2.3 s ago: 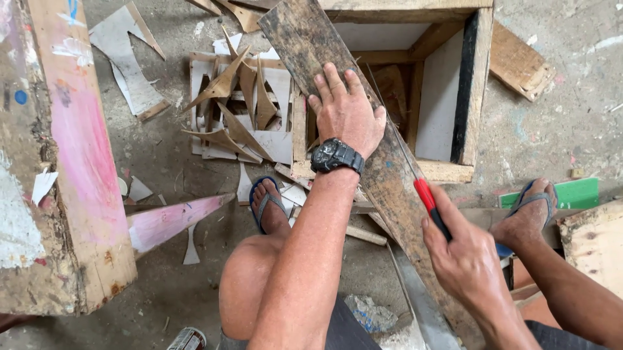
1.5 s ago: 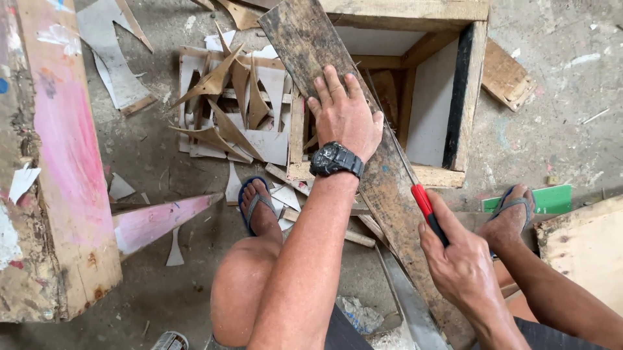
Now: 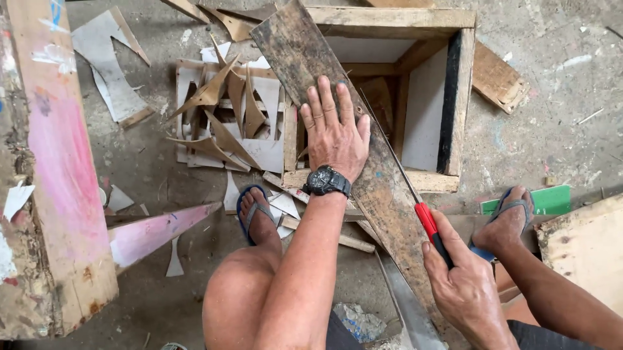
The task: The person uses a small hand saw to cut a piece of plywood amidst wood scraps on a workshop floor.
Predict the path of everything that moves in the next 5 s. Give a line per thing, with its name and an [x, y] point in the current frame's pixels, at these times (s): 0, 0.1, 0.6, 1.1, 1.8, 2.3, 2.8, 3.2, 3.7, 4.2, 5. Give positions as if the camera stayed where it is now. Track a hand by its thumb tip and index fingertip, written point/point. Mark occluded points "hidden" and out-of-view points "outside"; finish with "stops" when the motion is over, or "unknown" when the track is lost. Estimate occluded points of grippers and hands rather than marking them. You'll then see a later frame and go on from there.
small hand saw with red and black handle: [418, 200] [418, 203] [422, 209] [422, 196] [404, 180] [410, 190] [406, 187] [401, 180] [418, 184] [410, 187] [412, 204]
right hand: [428, 248]/[433, 209] [430, 252]/[436, 213] [434, 259]/[442, 220] [433, 244]/[442, 206] [414, 218]/[418, 186] [420, 236]/[426, 201] [416, 228]/[420, 191] [414, 224]/[417, 189] [425, 228]/[429, 194] [419, 226]/[424, 191] [425, 252]/[428, 213]

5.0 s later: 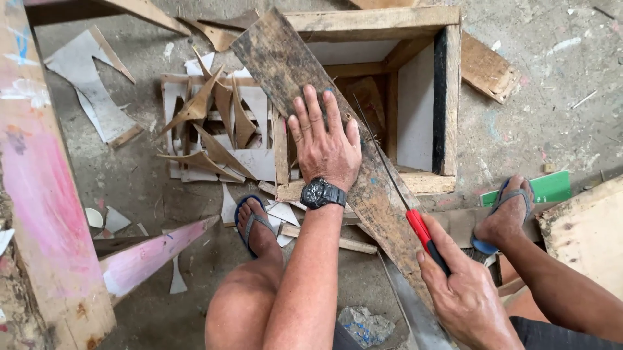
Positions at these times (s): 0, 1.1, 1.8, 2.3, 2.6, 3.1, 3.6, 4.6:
small hand saw with red and black handle: [409, 209] [411, 198] [403, 189] [407, 182] [395, 178] [399, 184] [395, 171] [410, 195]
left hand: [352, 119]/[327, 90] [351, 117]/[326, 89] [351, 117]/[326, 89] [355, 119]/[332, 88] [360, 125]/[337, 87] [360, 126]/[343, 89] [360, 125]/[346, 89] [362, 118]/[348, 86]
right hand: [425, 258]/[425, 217] [424, 245]/[429, 206] [414, 231]/[415, 194] [416, 224]/[422, 184] [404, 221]/[410, 184] [412, 230]/[413, 193] [409, 212]/[410, 173] [423, 232]/[425, 194]

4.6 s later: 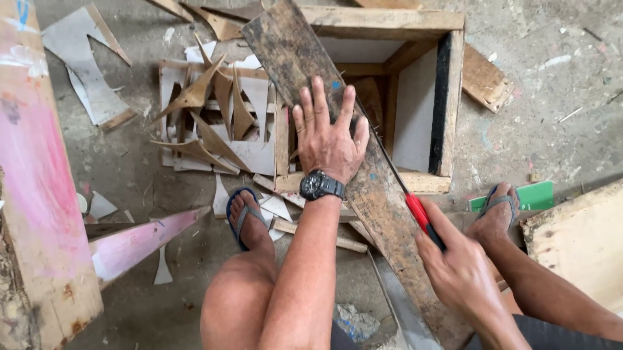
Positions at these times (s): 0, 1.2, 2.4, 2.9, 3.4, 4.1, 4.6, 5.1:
small hand saw with red and black handle: [408, 194] [417, 218] [428, 229] [406, 195] [390, 163] [392, 162] [388, 157] [415, 204]
right hand: [419, 231]/[421, 195] [430, 262]/[433, 222] [438, 271]/[446, 230] [420, 229]/[421, 191] [400, 194]/[402, 158] [405, 212]/[400, 178] [397, 187]/[398, 154] [423, 239]/[418, 202]

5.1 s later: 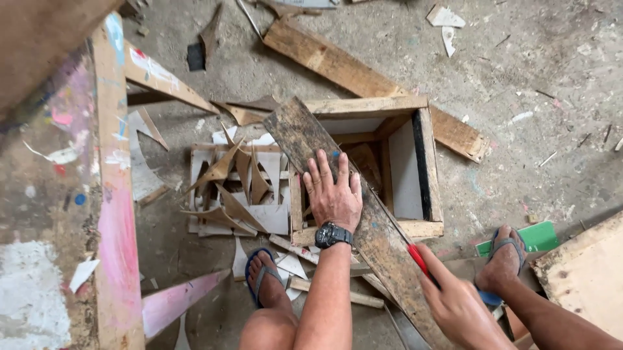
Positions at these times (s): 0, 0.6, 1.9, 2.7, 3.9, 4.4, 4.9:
small hand saw with red and black handle: [411, 246] [392, 215] [401, 238] [419, 261] [387, 215] [395, 223] [444, 287]
left hand: [355, 176]/[343, 155] [352, 220]/[355, 184] [356, 251]/[359, 186] [359, 252]/[360, 184] [350, 243]/[360, 186] [354, 244]/[361, 184] [357, 251]/[361, 187]
right hand: [421, 277]/[413, 245] [396, 241]/[393, 212] [415, 269]/[404, 232] [436, 303]/[423, 260] [401, 246]/[392, 212] [411, 257]/[398, 226] [482, 245]/[496, 235]

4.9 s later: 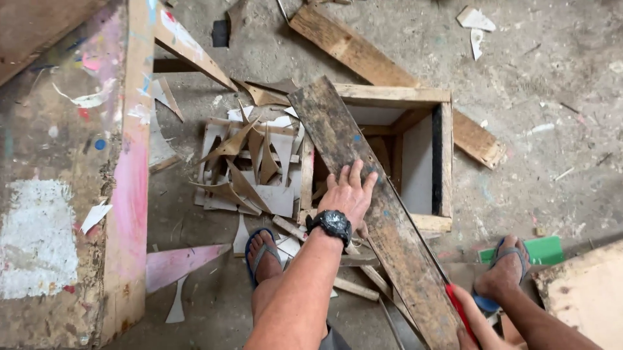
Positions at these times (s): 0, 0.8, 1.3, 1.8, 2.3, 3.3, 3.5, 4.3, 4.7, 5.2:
small hand saw with red and black handle: [447, 283] [448, 277] [438, 271] [405, 205] [406, 215] [420, 231] [444, 279] [427, 249] [422, 230] [403, 200]
left hand: [362, 238]/[375, 175] [367, 236]/[381, 176] [367, 236]/[380, 175] [354, 219]/[378, 179] [356, 224]/[378, 178] [362, 234]/[379, 177] [366, 236]/[379, 175] [355, 223]/[378, 177] [362, 231]/[380, 177] [360, 232]/[378, 176]
right hand: [491, 245]/[507, 236] [496, 278]/[493, 268] [454, 288]/[458, 255] [414, 239]/[408, 205] [419, 249]/[409, 220] [432, 270]/[419, 235] [459, 319]/[453, 275] [439, 286]/[433, 247] [431, 266]/[423, 230] [411, 226]/[406, 195]

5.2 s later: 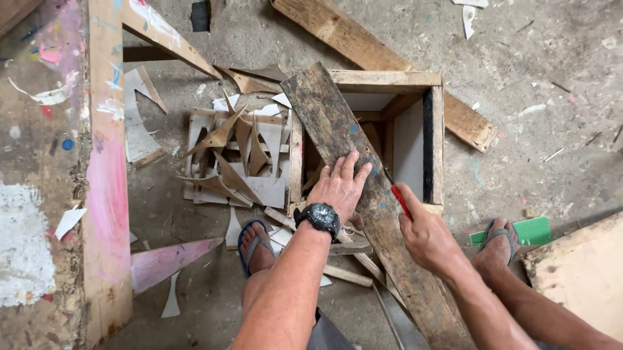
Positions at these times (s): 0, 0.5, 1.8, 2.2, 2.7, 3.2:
small hand saw with red and black handle: [394, 189] [423, 239] [444, 273] [399, 193] [422, 237] [435, 253]
left hand: [352, 220]/[369, 163] [356, 220]/[370, 163] [359, 226]/[372, 165] [339, 196]/[372, 164] [343, 205]/[371, 164] [354, 210]/[373, 165]
right hand: [403, 215]/[397, 183] [434, 275]/[428, 234] [457, 283]/[461, 250] [408, 222]/[405, 190] [434, 275]/[427, 238] [437, 284]/[436, 235]

